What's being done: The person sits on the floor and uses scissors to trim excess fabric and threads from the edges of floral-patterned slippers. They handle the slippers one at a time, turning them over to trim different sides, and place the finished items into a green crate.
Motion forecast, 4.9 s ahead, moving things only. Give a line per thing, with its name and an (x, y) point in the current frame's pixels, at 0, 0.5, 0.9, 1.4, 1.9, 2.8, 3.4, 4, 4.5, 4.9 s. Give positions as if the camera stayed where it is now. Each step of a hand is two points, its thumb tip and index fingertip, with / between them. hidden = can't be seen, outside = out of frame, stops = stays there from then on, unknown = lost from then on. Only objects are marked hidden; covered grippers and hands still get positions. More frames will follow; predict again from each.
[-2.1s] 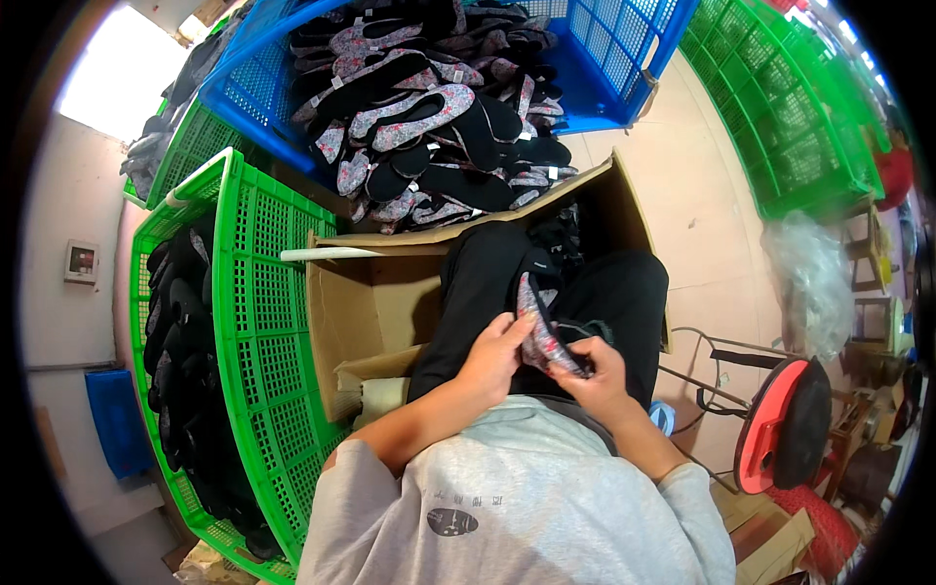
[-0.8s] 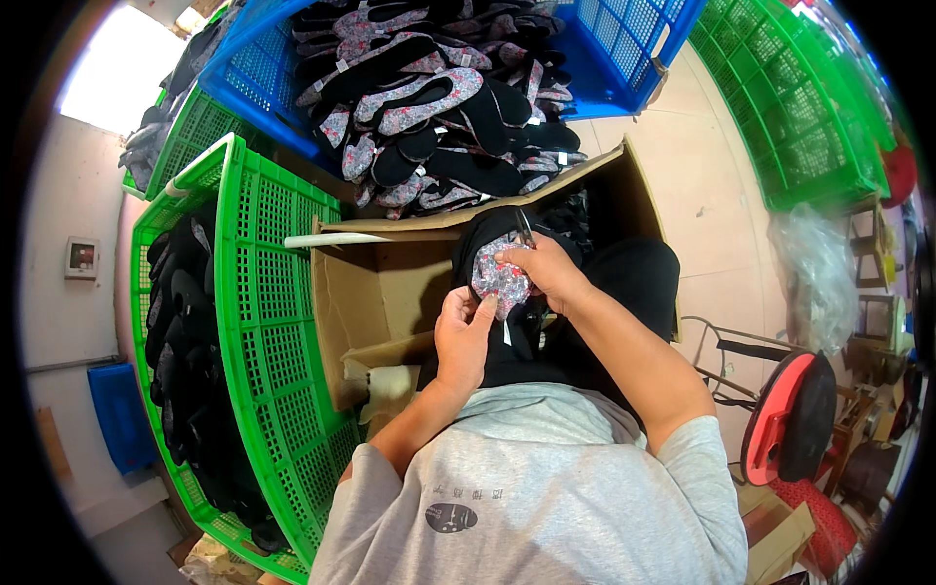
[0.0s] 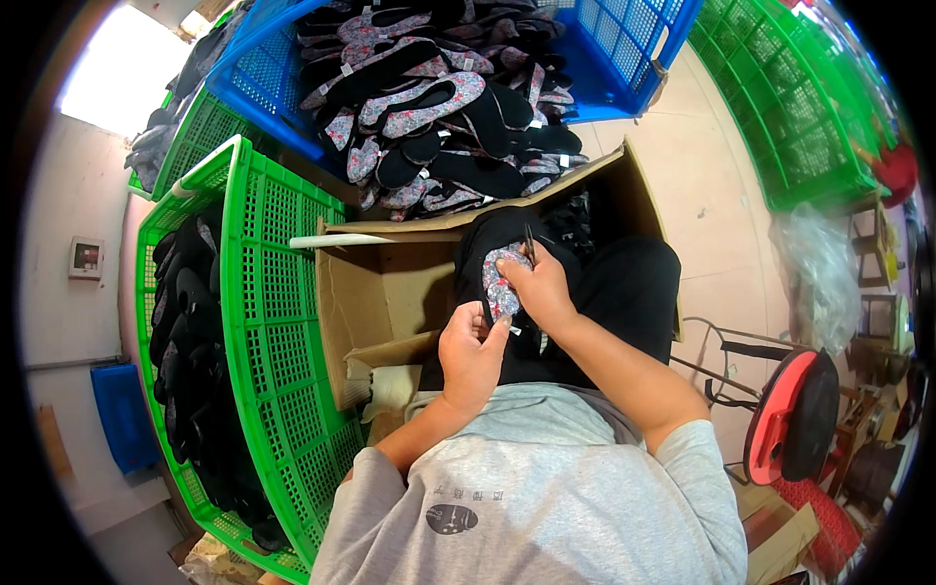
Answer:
black slipper with floral lining: (503, 282) (502, 270) (494, 271) (503, 269) (502, 269) (492, 265) (488, 269) (512, 321) (528, 320) (539, 318)
small thread-snip scissors: (531, 256) (528, 264) (530, 274) (575, 251) (544, 267) (524, 270) (558, 275) (567, 301) (561, 253) (576, 251)
left hand: (506, 320)/(493, 314) (483, 289)/(486, 279) (475, 275)/(477, 252) (482, 289)/(482, 264) (487, 274)/(488, 252) (455, 238)/(452, 233) (428, 256)/(421, 235) (469, 252)/(469, 245) (505, 242)/(500, 255) (506, 240)/(521, 242)
right hand: (502, 263)/(511, 266) (501, 262)/(513, 272) (506, 270)/(504, 272) (550, 251)/(557, 232) (541, 283)/(533, 247) (525, 286)/(511, 252) (541, 300)/(529, 270) (553, 316)/(541, 308) (533, 252)/(534, 258) (556, 248)/(548, 255)

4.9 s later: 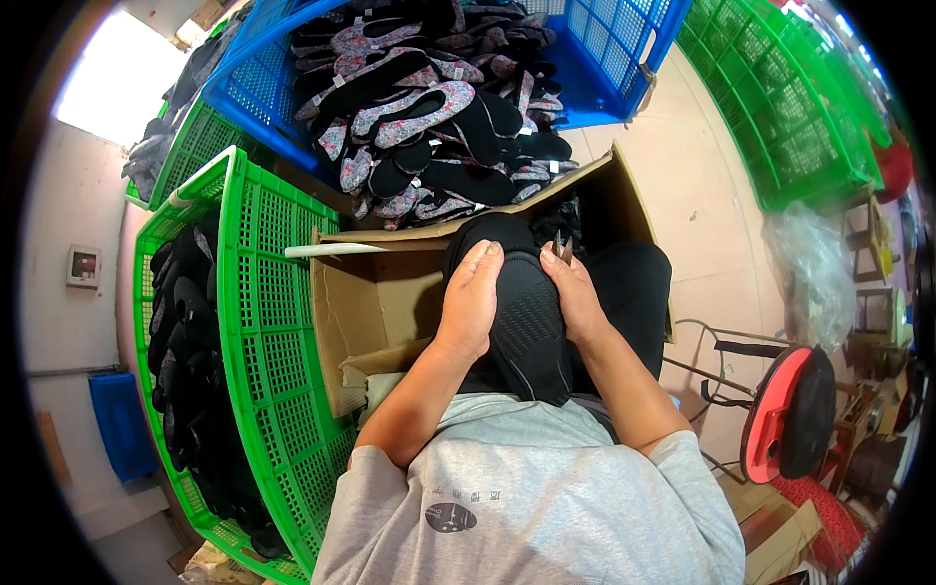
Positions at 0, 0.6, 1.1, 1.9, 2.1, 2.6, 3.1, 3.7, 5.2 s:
black slipper with floral lining: (528, 322) (530, 321) (533, 327) (531, 319) (534, 318) (519, 300) (486, 262) (479, 286) (421, 275)
small thread-snip scissors: (563, 254) (556, 243) (545, 234) (570, 250) (574, 251) (569, 261) (542, 284) (571, 278) (535, 295)
left hand: (494, 246)/(509, 247) (491, 244)/(505, 256) (499, 240)/(523, 252) (478, 258)/(505, 258) (482, 254)/(514, 257) (454, 240)/(485, 240) (459, 265)/(462, 232) (434, 259)/(490, 253) (371, 259)/(388, 242)
right hand: (543, 252)/(536, 260) (539, 245)/(532, 258) (526, 236)/(516, 253) (559, 239)/(531, 255) (562, 238)/(534, 257) (554, 259)/(537, 274) (514, 318)/(524, 303) (543, 287)/(539, 278) (518, 303)/(506, 288)

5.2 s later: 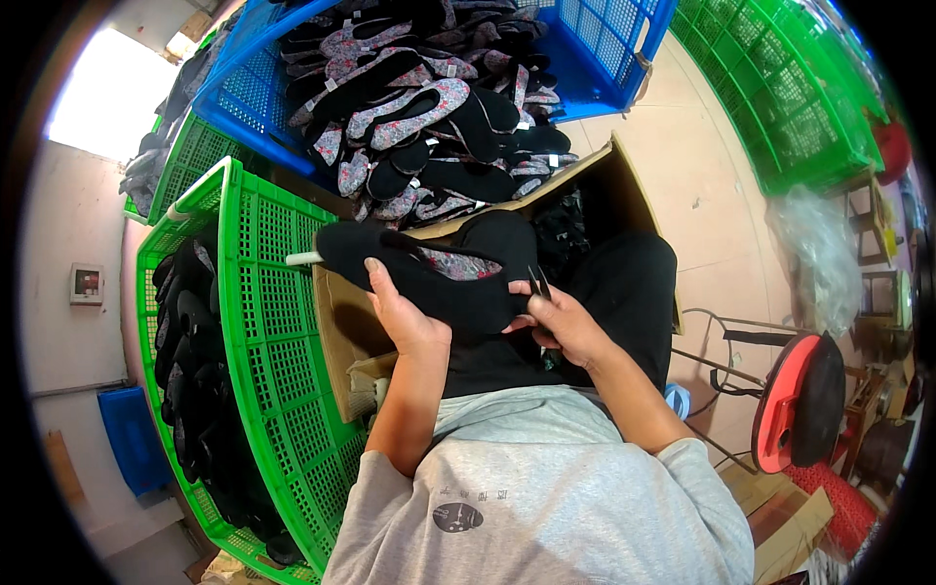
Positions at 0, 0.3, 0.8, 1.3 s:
black slipper with floral lining: (424, 278) (443, 286) (441, 274) (482, 258)
small thread-snip scissors: (540, 292) (534, 300) (541, 284) (598, 258)
left hand: (372, 264)/(388, 246) (389, 265)/(421, 256) (391, 266)/(397, 260) (394, 265)/(403, 246)
right hand: (523, 303)/(510, 287) (503, 320)/(505, 287) (534, 281)/(515, 283) (584, 251)/(574, 252)

